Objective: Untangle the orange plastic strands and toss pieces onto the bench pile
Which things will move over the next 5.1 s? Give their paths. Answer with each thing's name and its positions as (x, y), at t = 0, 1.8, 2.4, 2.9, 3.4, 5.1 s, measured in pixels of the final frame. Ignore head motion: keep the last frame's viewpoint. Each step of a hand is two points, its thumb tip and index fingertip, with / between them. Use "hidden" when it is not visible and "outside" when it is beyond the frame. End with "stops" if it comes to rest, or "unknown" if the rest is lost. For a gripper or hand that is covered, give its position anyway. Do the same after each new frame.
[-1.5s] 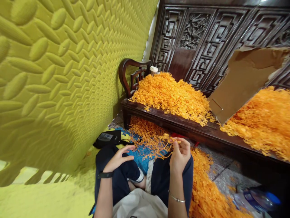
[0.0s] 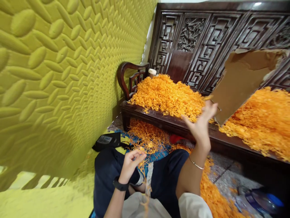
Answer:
orange branched plastic strand: (144, 159) (141, 154) (140, 161) (152, 164) (139, 151) (133, 153)
left hand: (145, 154)/(144, 158) (144, 155)/(145, 157) (143, 159)/(141, 166) (150, 166)/(150, 176) (139, 152)/(140, 146) (133, 150)/(134, 139)

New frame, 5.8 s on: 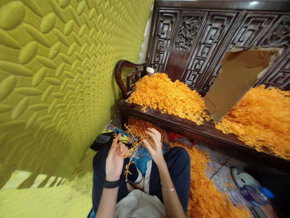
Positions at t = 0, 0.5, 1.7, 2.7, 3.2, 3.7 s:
orange branched plastic strand: (128, 151) (134, 153) (133, 144) (147, 135) (136, 146) hidden
left hand: (117, 144)/(120, 135) (132, 146)/(130, 138) (115, 146)/(114, 145) (118, 142)/(124, 137) (128, 157)/(127, 154) (136, 161)/(135, 156)
right hand: (145, 141)/(144, 134) (135, 150)/(135, 149) unknown

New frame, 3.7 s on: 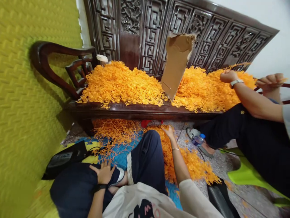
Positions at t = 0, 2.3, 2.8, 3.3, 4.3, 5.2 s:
orange plastic strand with leafy pieces: hidden hidden hidden hidden (106, 153) (114, 151)
left hand: (113, 163)/(112, 159) (112, 165)/(111, 160) (112, 165)/(111, 160) (117, 157)/(108, 145) (94, 144)/(97, 147) (114, 156)/(110, 157)

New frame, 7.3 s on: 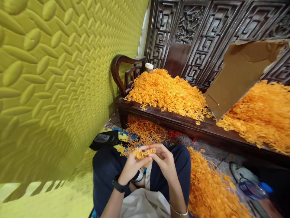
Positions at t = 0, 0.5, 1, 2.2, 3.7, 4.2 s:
orange plastic strand with leafy pieces: (138, 153) (156, 177) (141, 162) (136, 153) (127, 152) (137, 154)
left hand: (151, 157)/(150, 149) (161, 184)/(164, 197) (146, 161)/(148, 168) (144, 156)/(144, 166) (136, 156)/(138, 159) (143, 154)/(144, 160)

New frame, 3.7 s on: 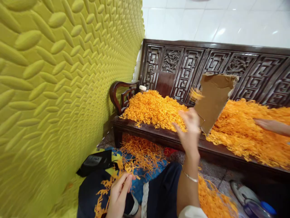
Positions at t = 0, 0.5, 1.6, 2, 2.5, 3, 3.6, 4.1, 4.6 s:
orange plastic strand with leafy pieces: (121, 176) (132, 177) (137, 181) (134, 178) (127, 183) (120, 188) (127, 178) (130, 179) (131, 183)
left hand: (131, 179)/(134, 183) (138, 177)/(140, 184) (146, 179)/(146, 186) (146, 180)/(146, 188) unknown
right hand: (175, 125)/(176, 119) (147, 157)/(141, 156) (153, 162)/(151, 167) (151, 165)/(151, 167) unknown

